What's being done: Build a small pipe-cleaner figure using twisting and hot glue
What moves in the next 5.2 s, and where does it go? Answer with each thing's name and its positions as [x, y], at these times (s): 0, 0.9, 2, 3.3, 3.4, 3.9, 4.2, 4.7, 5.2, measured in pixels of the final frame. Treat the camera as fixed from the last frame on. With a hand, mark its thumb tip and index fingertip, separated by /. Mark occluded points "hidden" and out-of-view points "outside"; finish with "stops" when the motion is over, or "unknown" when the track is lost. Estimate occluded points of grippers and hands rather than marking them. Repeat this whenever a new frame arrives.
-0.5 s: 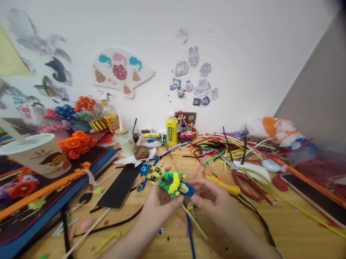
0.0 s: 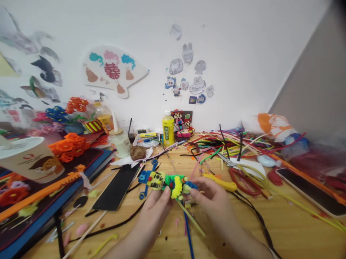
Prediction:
left hand: [169, 185]/[178, 183] [185, 201]/[182, 192] [184, 195]/[174, 193] [183, 196]/[172, 195] [183, 196]/[172, 194] [183, 196]/[173, 194] [182, 195]/[172, 194] [183, 195]/[171, 194] [168, 182]/[173, 177]
right hand: [189, 190]/[189, 185] [191, 191]/[193, 189] [188, 200]/[189, 197] [188, 201]/[189, 196] [188, 200]/[189, 196] [188, 200]/[189, 196] [188, 199]/[189, 196] [188, 201]/[189, 197] [186, 194]/[187, 191]

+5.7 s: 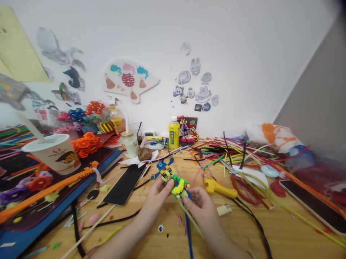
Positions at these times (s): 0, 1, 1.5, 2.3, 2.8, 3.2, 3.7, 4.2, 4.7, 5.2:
green, yellow and blue pipe-cleaner figure: [175, 182] [171, 180] [178, 191] [168, 180] [165, 180] [167, 181] [157, 174] [158, 177] [161, 176] [167, 174]
cream-colored lighter: [223, 210] [223, 210] [223, 210] [223, 210] [223, 210] [223, 210] [216, 214] [204, 186] [198, 192] [203, 191]
left hand: [176, 180]/[176, 178] [171, 175]/[172, 178] [178, 186]/[180, 186] [169, 176]/[170, 172] [172, 181]/[170, 174] [172, 181]/[169, 177] [157, 167]/[160, 169] [156, 169]/[161, 170] [157, 172]/[161, 170] [162, 176]/[166, 170]
right hand: [183, 196]/[187, 195] [196, 184]/[196, 198] [185, 192]/[188, 202] [185, 203]/[181, 203] [186, 201]/[182, 202] [187, 198]/[184, 201] [222, 210]/[215, 211] [199, 191]/[197, 182] [195, 192]/[189, 187] [198, 190]/[193, 192]

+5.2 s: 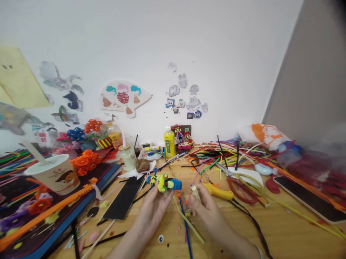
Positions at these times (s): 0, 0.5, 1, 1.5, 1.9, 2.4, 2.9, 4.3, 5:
green, yellow and blue pipe-cleaner figure: [164, 183] [167, 187] [168, 187] [169, 187] [168, 187] [168, 186] [167, 186] hidden [159, 177]
cream-colored lighter: [196, 195] [194, 205] [190, 201] [190, 200] [191, 199] [189, 201] [189, 200] hidden hidden
left hand: [160, 185]/[162, 179] [163, 188]/[167, 183] stops
right hand: [192, 195]/[189, 197] [192, 198]/[198, 211] [191, 198]/[194, 211] [189, 200]/[191, 213] [192, 196]/[195, 210] [189, 200]/[192, 214] [191, 197]/[195, 212] [194, 189]/[203, 204] [194, 190]/[202, 205]

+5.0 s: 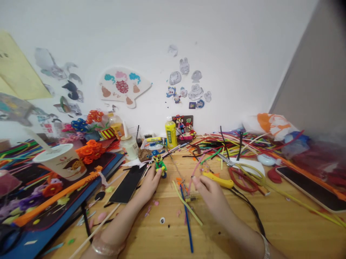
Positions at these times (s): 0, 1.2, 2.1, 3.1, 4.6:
green, yellow and blue pipe-cleaner figure: [160, 165] [163, 166] [168, 167] [174, 159] [163, 169]
left hand: [161, 169]/[161, 164] [165, 174]/[163, 164] [167, 175]/[165, 165] [175, 156]/[175, 155] [165, 169]/[166, 165]

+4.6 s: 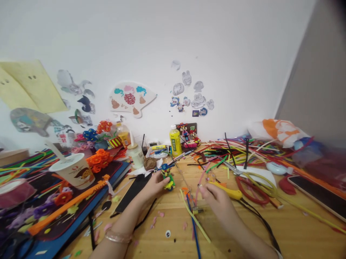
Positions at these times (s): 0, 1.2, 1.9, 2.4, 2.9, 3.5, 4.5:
green, yellow and blue pipe-cleaner figure: [168, 178] [166, 175] [183, 173] [189, 170] [171, 166] [185, 179] [186, 182]
cream-colored lighter: hidden hidden hidden hidden [200, 198] [212, 196] [213, 212]
left hand: [171, 178]/[171, 174] [168, 174]/[168, 173] [180, 184]/[180, 173] [189, 171]/[188, 169] [177, 170]/[175, 165] [193, 185]/[195, 188] [192, 186]/[196, 191]
right hand: [199, 187]/[208, 201] [199, 187]/[208, 201] [198, 188]/[206, 201] [197, 188]/[204, 200] [192, 198]/[191, 196] [199, 192]/[198, 194] [205, 196]/[202, 200]

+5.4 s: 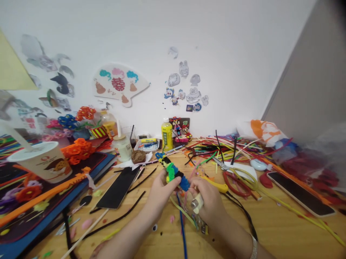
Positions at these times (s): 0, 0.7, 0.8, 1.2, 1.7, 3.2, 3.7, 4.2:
green, yellow and blue pipe-cleaner figure: [172, 172] [172, 171] [172, 172] [172, 172] [173, 174] [164, 162] [172, 166] [180, 170]
cream-colored lighter: [197, 204] [202, 203] [202, 203] [199, 209] [197, 203] [199, 175] [196, 187] [193, 191]
left hand: [182, 177]/[177, 173] [182, 176]/[179, 175] [182, 176]/[179, 174] [180, 178]/[176, 171] [182, 180]/[176, 175] [177, 173]/[170, 172] unknown
right hand: [192, 189]/[189, 192] [191, 188]/[190, 192] [192, 187]/[191, 193] [192, 192]/[191, 199] [186, 200]/[187, 196] [196, 176]/[196, 185] [197, 187]/[191, 194] [193, 191]/[196, 202]

